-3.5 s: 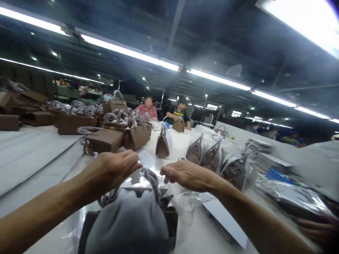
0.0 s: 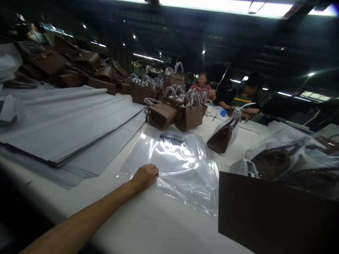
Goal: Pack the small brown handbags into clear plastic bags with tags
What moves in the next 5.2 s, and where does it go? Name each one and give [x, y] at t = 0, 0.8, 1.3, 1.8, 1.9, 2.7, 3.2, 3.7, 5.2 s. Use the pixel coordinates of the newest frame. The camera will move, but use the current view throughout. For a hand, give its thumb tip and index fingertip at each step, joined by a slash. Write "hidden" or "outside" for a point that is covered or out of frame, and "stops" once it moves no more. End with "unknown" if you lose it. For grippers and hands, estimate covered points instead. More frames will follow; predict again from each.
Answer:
clear plastic bag with black logo: [169, 166] [168, 162] [169, 161] [169, 175] [167, 175] [155, 166] [156, 167] [163, 169] [165, 168]
tan cardboard tag: hidden [222, 206] [222, 206] [222, 206] [222, 206] [222, 206] [202, 219] [177, 235] [173, 144]
left hand: [157, 175]/[156, 178] [162, 167]/[158, 167] [165, 160]/[161, 165] [161, 161]/[164, 166] [158, 161]/[161, 166] [170, 171]/[167, 176] [170, 170]/[169, 172] [167, 183]/[166, 185] unknown

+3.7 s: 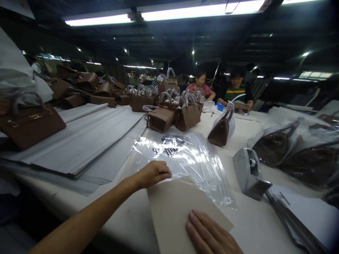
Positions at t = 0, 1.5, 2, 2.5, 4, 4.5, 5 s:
brown handbag with white cloth cover: [221, 130] [221, 130] [230, 137] [246, 149] hidden [192, 207] [165, 159]
clear plastic bag with black logo: [169, 169] [171, 168] [171, 168] [172, 170] [176, 162] stops
tan cardboard tag: [183, 215] [175, 144] stops
white paper sheet: [308, 215] hidden hidden hidden outside [285, 229] [199, 204]
right hand: [200, 245]/[188, 228] [229, 120]/[231, 119] unknown

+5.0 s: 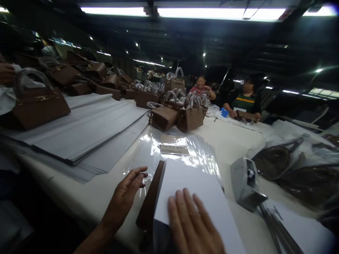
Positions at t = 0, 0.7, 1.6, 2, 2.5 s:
clear plastic bag with black logo: [172, 159] [172, 159] [185, 156] [190, 153] [192, 156]
tan cardboard tag: [174, 145] [174, 145] [188, 144] [193, 140] [200, 142]
white paper sheet: [193, 208] [192, 193] [196, 179] [188, 177] [188, 177]
left hand: [141, 175]/[145, 170] [195, 175]/[184, 172] [194, 179]/[186, 174] [183, 152]/[186, 138] [177, 145]/[177, 147]
right hand: [188, 230]/[179, 208] [241, 180]/[242, 168] [200, 143]/[203, 148] [199, 141]/[201, 147] [211, 155]/[206, 153]

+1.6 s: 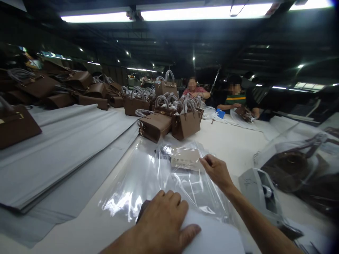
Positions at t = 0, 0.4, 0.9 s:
clear plastic bag with black logo: [183, 183] [188, 180] [191, 182]
tan cardboard tag: [185, 159] [191, 153] [200, 155]
white paper sheet: [201, 233] [189, 229] [189, 229]
left hand: [199, 231]/[185, 217] [179, 176]/[182, 156] [170, 165]/[171, 167]
right hand: [201, 160]/[205, 166] [199, 158]/[202, 165] [216, 175]/[209, 172]

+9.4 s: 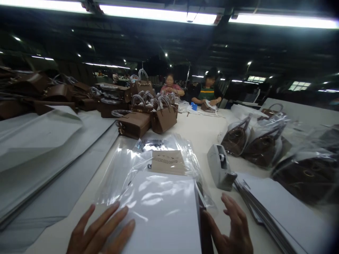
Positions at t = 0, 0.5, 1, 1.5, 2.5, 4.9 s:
clear plastic bag with black logo: hidden [166, 164] [168, 165] [164, 162] [167, 174] [173, 186]
white paper sheet: hidden [169, 172] [171, 173] [164, 169] [169, 187] [171, 201]
right hand: [210, 215]/[227, 202] [192, 189]/[188, 183] [190, 187]/[177, 180] [190, 193]/[184, 194] [210, 212]/[209, 203] unknown

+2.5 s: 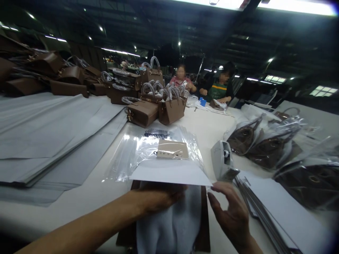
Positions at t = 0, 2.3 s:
clear plastic bag with black logo: [169, 162] [174, 174]
white paper sheet: [171, 174] [171, 186]

